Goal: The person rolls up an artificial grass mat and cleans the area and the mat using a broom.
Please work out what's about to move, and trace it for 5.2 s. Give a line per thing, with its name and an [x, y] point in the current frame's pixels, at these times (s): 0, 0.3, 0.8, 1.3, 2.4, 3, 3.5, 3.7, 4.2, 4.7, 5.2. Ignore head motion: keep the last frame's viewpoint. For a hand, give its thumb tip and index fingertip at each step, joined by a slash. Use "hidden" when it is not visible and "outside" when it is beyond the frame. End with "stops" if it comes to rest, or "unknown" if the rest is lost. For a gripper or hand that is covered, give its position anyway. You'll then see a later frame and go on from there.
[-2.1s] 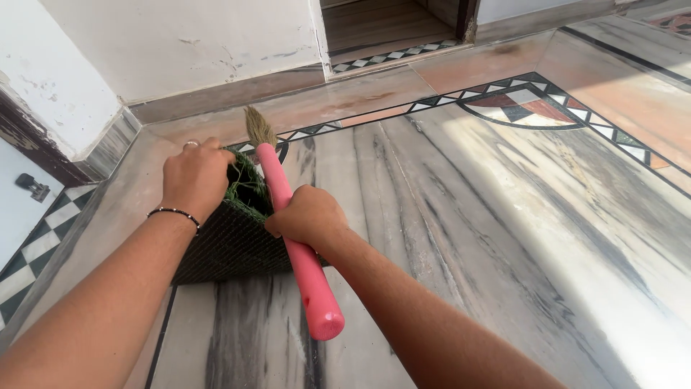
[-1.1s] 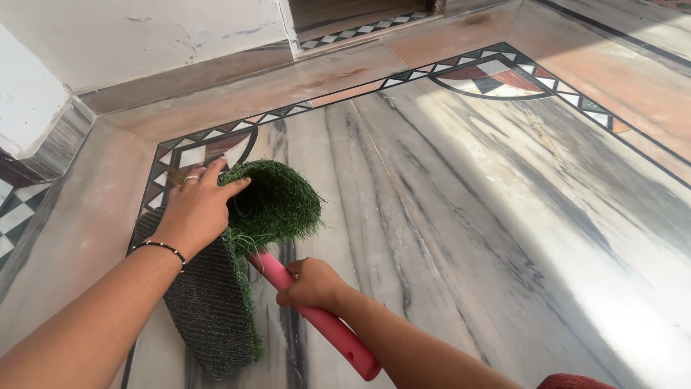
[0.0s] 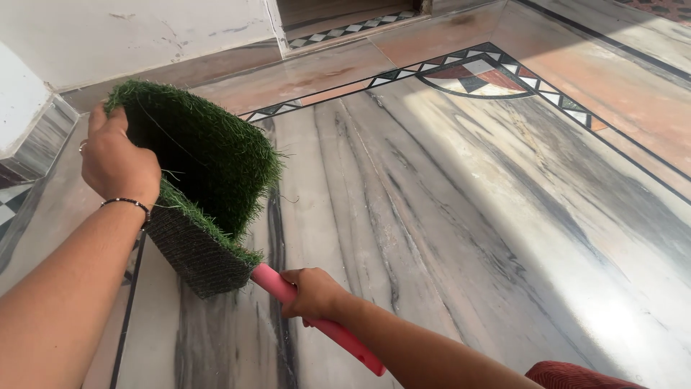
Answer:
green artificial grass mat: [197, 186] [219, 198] [221, 204] [226, 201] [236, 208] [242, 214] [254, 220] [258, 225] [256, 233] [260, 231] [265, 218]
pink-handled grass broom: [259, 272] [247, 258] [247, 265] [263, 276] [275, 288] [277, 298] [292, 300] [298, 301] [295, 307] [295, 295] [296, 265]
left hand: [130, 154]/[124, 112] [158, 176]/[172, 142] [158, 187]/[172, 144] [165, 162]/[181, 128] [185, 144]/[206, 130] [211, 143]/[205, 143] [230, 153]/[226, 150] [234, 157]/[233, 153] [238, 168]/[231, 160] [245, 180]/[236, 171] [234, 181]/[252, 170]
right hand: [291, 312]/[280, 286] [289, 306]/[281, 279] [294, 310]/[284, 282] [301, 321]/[289, 292] [334, 339]/[317, 304] [344, 341]/[322, 305] [356, 340]/[332, 302] [359, 338]/[334, 301] [360, 342]/[336, 303] [347, 326]/[327, 291] [340, 302]/[328, 267]

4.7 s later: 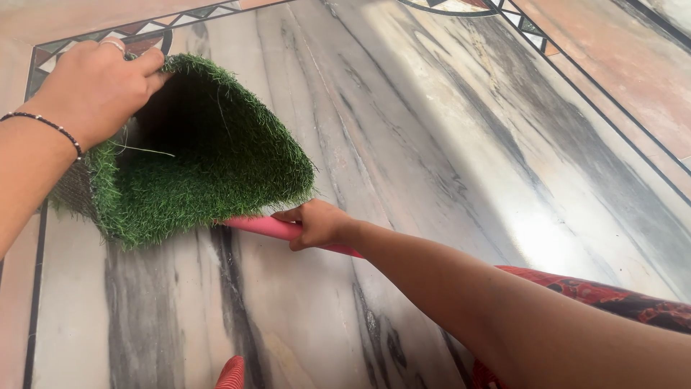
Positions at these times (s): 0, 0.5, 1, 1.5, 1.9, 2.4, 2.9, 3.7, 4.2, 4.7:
green artificial grass mat: [186, 151] [191, 136] [195, 127] [189, 125] [179, 133] [152, 122] [134, 112] [118, 122] outside outside
pink-handled grass broom: [238, 221] [237, 190] [244, 176] [221, 182] [218, 189] [206, 184] [182, 181] hidden hidden hidden
left hand: [156, 87]/[141, 74] [140, 89]/[165, 75] [128, 82]/[160, 69] [133, 82]/[164, 62] [129, 85]/[153, 61] [78, 71]/[103, 45] [20, 48]/[51, 25] [18, 67]/[53, 31] outside outside
right hand: [295, 247]/[273, 215] [287, 225]/[274, 191] [281, 213]/[273, 180] [256, 226]/[252, 188] [254, 231]/[248, 194] [238, 230]/[235, 195] [197, 222]/[205, 189] [196, 160]/[197, 136] [65, 102]/[53, 66] outside/[10, 31]

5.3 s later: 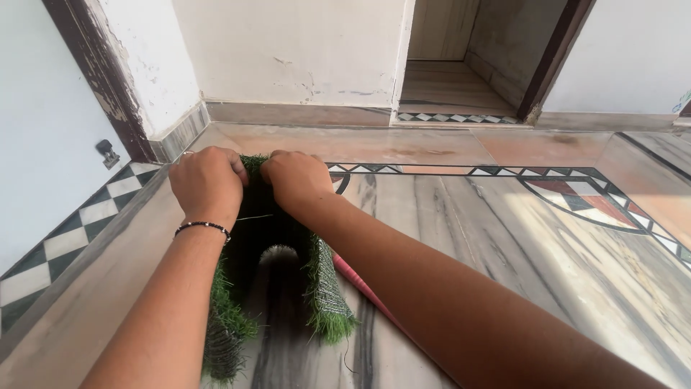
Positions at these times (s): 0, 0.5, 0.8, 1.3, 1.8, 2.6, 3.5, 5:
green artificial grass mat: [265, 238] [273, 235] [281, 233] [285, 215] [276, 236] [288, 230] [302, 231] [297, 233]
left hand: [229, 171]/[241, 179] [223, 177]/[232, 185] [235, 181]/[239, 179] [243, 151]/[247, 162] [235, 171]/[242, 185] [237, 167]/[243, 175] [252, 179]/[261, 171] [243, 172]/[247, 157]
right hand: [277, 180]/[265, 180] [272, 172]/[264, 169] [284, 189]/[269, 181] [284, 158]/[277, 164] [271, 177]/[272, 184] [275, 178]/[271, 182] [284, 173]/[271, 162] [274, 155]/[271, 141]

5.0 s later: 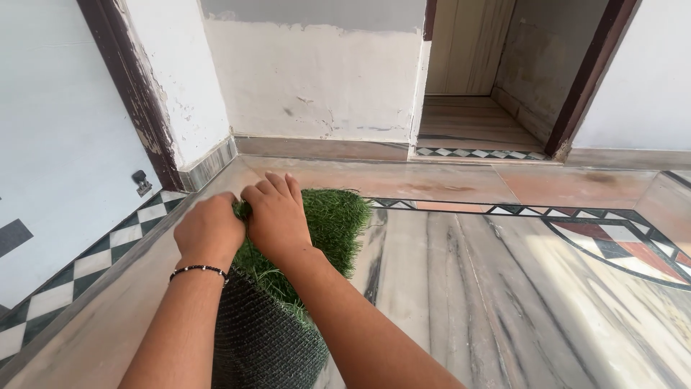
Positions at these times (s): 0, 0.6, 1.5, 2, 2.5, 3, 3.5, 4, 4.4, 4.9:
green artificial grass mat: [275, 286] [257, 311] [254, 316] [278, 308] [271, 307] [273, 303] [274, 293] [268, 267] [235, 234] [250, 243]
left hand: [225, 220]/[232, 205] [203, 224]/[207, 209] [204, 200]/[209, 187] [238, 205]/[212, 204] [243, 203]/[208, 197] [243, 203]/[229, 202] [256, 202]/[238, 210] [234, 222]/[219, 210] [208, 200]/[215, 172] [213, 196]/[225, 180]
right hand: [254, 206]/[251, 193] [212, 286]/[223, 269] [230, 256]/[246, 246] [263, 246]/[264, 240] [252, 247]/[263, 238] [249, 240]/[256, 235] [265, 211]/[265, 213] [266, 198]/[250, 192] [269, 188]/[262, 192] [276, 202]/[266, 199]

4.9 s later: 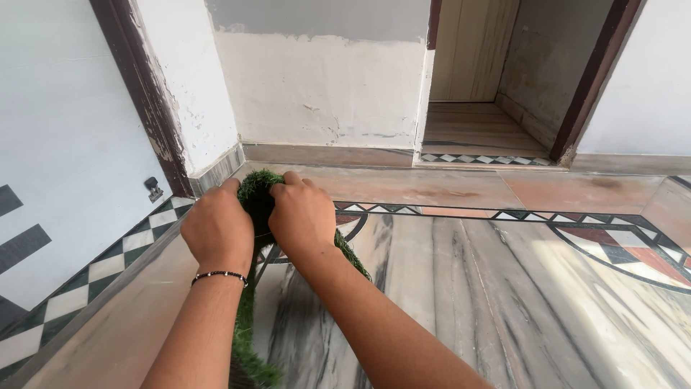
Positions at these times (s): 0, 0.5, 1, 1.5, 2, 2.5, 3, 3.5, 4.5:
green artificial grass mat: [259, 249] [252, 256] [278, 272] [270, 280] [244, 248] [295, 257] [290, 263] [289, 269] [295, 255]
pink-handled grass broom: hidden hidden hidden hidden [357, 304] [362, 311] [366, 319] [362, 326] [350, 348]
left hand: [224, 202]/[236, 187] [214, 203]/[229, 183] [248, 238]/[238, 219] [192, 206]/[195, 178] [194, 171]/[201, 145] [214, 185]/[213, 161] [229, 187]/[229, 166] [224, 195]/[227, 173] [238, 184]/[240, 166]
right hand: [285, 209]/[276, 205] [277, 204]/[268, 204] [279, 227]/[260, 224] [280, 240]/[261, 216] [344, 316]/[337, 300] [394, 381]/[393, 360] [389, 376]/[384, 367] [373, 331]/[358, 323] [364, 374]/[353, 360]

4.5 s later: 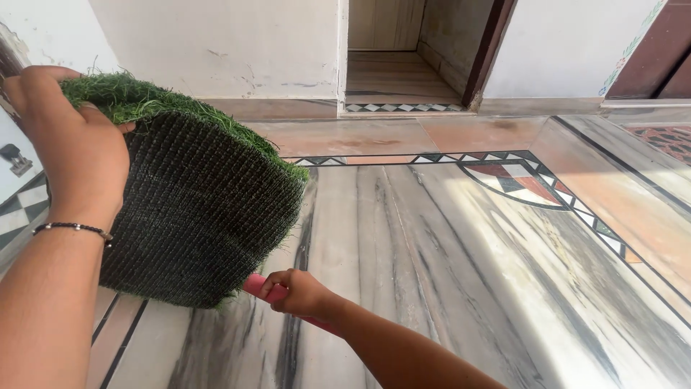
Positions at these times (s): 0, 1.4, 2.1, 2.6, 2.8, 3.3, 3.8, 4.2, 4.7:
green artificial grass mat: [178, 194] [135, 192] [67, 197] [43, 221] [42, 221] [86, 224] [97, 232] [96, 233] outside
pink-handled grass broom: [255, 284] [208, 322] [211, 289] [168, 301] [212, 271] [219, 281] stops
left hand: [82, 111]/[77, 86] [80, 115]/[54, 95] outside outside outside outside [15, 120]/[5, 124] [28, 112]/[10, 120] outside
right hand: [277, 308]/[266, 298] [280, 350]/[280, 332] [254, 334]/[264, 326] [208, 338]/[222, 334] [231, 317]/[245, 316] [151, 212]/[166, 188] [90, 211]/[100, 144] [112, 171]/[117, 144] outside

